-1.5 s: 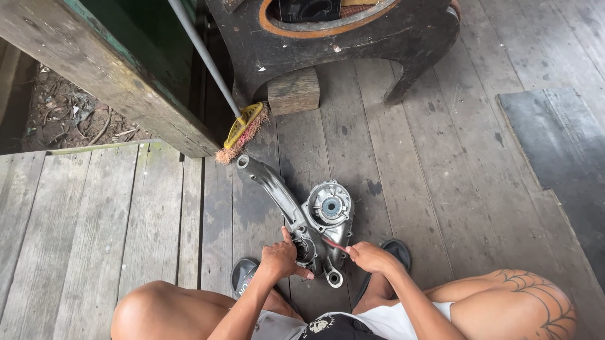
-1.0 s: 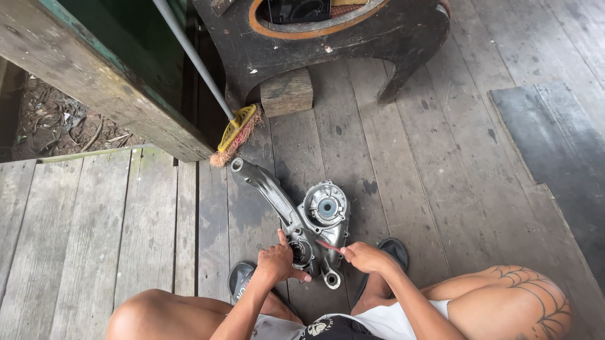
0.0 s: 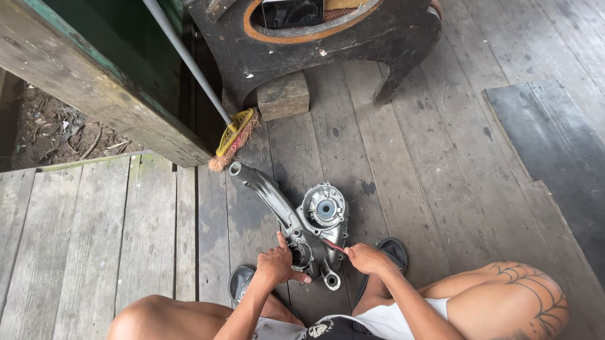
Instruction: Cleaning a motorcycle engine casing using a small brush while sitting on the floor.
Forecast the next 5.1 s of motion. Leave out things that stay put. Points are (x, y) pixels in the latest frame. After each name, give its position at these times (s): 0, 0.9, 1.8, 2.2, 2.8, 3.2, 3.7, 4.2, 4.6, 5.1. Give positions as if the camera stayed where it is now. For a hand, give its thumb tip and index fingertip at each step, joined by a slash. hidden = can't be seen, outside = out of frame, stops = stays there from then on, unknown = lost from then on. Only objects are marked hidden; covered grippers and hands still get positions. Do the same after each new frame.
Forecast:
small red brush: (335, 246) (328, 251) (330, 244) (324, 249) (325, 250) (327, 245) stops
right hand: (350, 248)/(356, 262) (345, 252)/(355, 267) (347, 246)/(355, 262) (341, 251)/(350, 265) (342, 252)/(351, 266) (343, 247)/(352, 263) stops

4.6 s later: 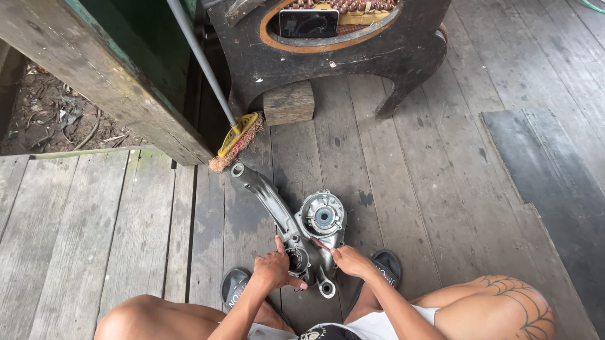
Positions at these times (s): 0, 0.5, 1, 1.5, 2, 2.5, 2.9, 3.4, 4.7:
right hand: (335, 249)/(342, 264) (337, 253)/(343, 268) (338, 255)/(346, 270) (339, 256)/(348, 273) (340, 258)/(346, 275) (341, 259)/(350, 275) (338, 260)/(344, 278) (342, 260)/(345, 276) (342, 259)/(351, 275)

